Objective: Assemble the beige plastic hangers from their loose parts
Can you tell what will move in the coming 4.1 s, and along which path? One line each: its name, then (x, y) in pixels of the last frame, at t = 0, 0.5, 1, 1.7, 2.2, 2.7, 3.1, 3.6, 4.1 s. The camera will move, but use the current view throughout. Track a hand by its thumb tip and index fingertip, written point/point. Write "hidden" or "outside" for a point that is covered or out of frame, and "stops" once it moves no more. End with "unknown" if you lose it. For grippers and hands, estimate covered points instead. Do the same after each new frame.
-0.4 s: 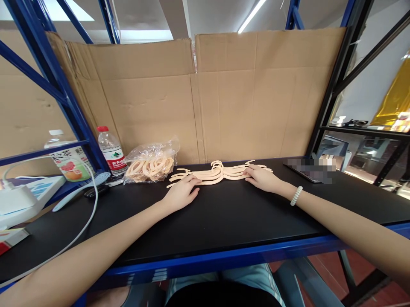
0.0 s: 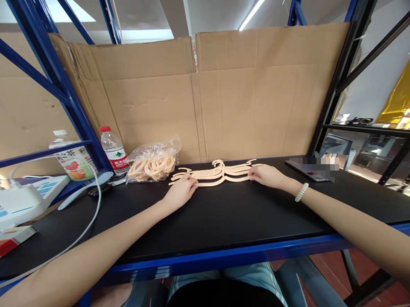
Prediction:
beige folding plastic hanger: (222, 180) (221, 164) (220, 163) (221, 168) (222, 173) (218, 161) (220, 171) (221, 200) (223, 193)
left hand: (196, 185)/(198, 186) (194, 174)/(196, 174) (190, 170)/(193, 168) (194, 172)/(195, 172) (192, 168)/(193, 170) (187, 169)/(190, 170) (188, 169)/(191, 168) (207, 177)/(208, 176) (217, 186)/(214, 181)
right hand: (253, 176)/(252, 180) (253, 164)/(252, 163) (252, 164)/(251, 163) (251, 163)/(249, 164) (251, 160)/(251, 161) (238, 184)/(238, 184) (246, 164)/(244, 167) (230, 176)/(231, 185) (226, 184)/(228, 191)

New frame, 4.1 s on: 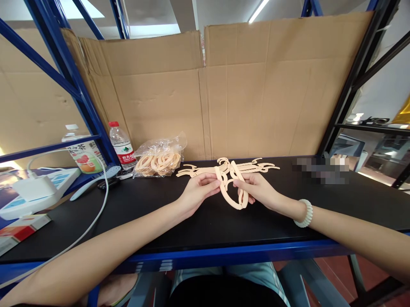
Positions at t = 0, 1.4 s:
beige folding plastic hanger: (233, 189) (217, 196)
left hand: (223, 183)/(220, 178) (214, 184)/(215, 184)
right hand: (233, 181)/(234, 189) (231, 198)/(222, 193)

